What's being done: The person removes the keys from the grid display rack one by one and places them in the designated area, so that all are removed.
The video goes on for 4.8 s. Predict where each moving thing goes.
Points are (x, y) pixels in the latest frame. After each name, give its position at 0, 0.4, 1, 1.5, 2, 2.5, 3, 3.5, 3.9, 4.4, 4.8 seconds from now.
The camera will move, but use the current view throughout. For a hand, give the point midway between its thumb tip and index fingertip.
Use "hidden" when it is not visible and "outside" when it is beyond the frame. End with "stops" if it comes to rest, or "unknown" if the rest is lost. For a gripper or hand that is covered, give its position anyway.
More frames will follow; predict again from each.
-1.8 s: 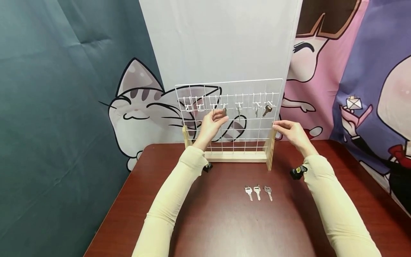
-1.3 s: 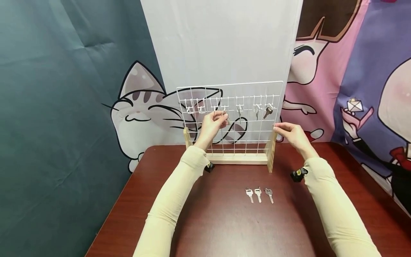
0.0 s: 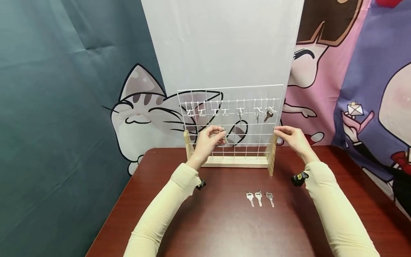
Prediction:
silver key: (225, 141) (230, 154) (237, 183) (238, 195) stops
left hand: (225, 132) (229, 149) (236, 182) (237, 192) (237, 195) (237, 193) (237, 193) (238, 192) (239, 192) (230, 184) (225, 160)

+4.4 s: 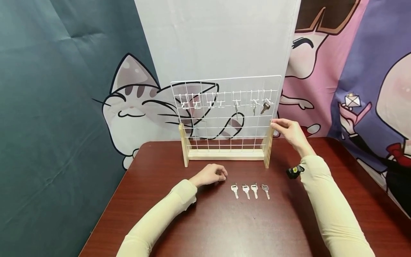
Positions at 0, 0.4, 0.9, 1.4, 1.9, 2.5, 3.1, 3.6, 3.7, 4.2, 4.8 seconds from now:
silver key: (237, 109) (237, 109) (237, 109) (237, 109) (236, 110) (237, 111) (237, 114) (230, 127) (229, 130) (222, 143) (219, 165)
left hand: (226, 178) (221, 155) (224, 131) (233, 119) (237, 112) (239, 109) (239, 111) (232, 122) (231, 125) (223, 140) (219, 159)

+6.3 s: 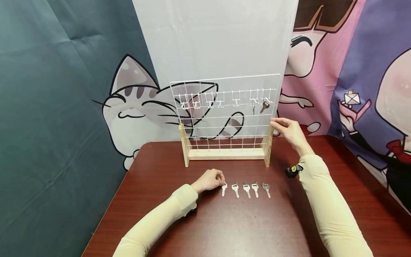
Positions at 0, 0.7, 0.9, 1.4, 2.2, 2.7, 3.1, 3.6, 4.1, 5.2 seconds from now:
left hand: (223, 184) (222, 184) (222, 184) (220, 183) (214, 162) (219, 144) (225, 129) (241, 118) (255, 112) (259, 109)

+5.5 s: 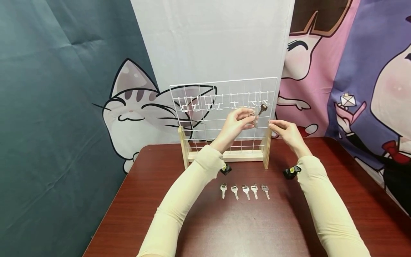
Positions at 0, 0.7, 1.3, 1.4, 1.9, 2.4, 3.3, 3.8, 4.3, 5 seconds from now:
silver key: (255, 121) (231, 139) (211, 156) (210, 160) (210, 181) (212, 186) stops
left hand: (255, 114) (230, 135) (210, 152) (209, 156) (210, 176) (213, 183) stops

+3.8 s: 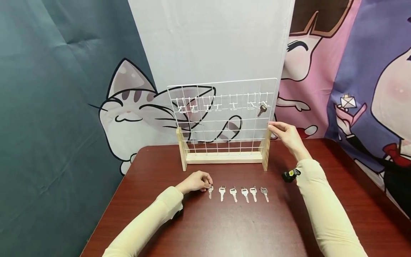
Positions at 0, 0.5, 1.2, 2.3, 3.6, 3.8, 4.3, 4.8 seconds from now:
left hand: (210, 188) (210, 188) (209, 185) (231, 143) (262, 116) (261, 116) (266, 114) (266, 112)

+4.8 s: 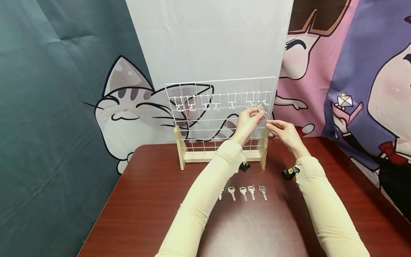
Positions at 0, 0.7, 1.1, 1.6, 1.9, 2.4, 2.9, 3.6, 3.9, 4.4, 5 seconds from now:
silver key: (263, 111) (266, 113) (268, 113) (272, 121) (265, 124) (243, 132) (221, 140) (195, 158) (196, 174) (198, 187) (200, 190)
left hand: (265, 111) (267, 109) (269, 110) (271, 113) (264, 117) (242, 126) (218, 134) (194, 155) (197, 169) (198, 182) (198, 184)

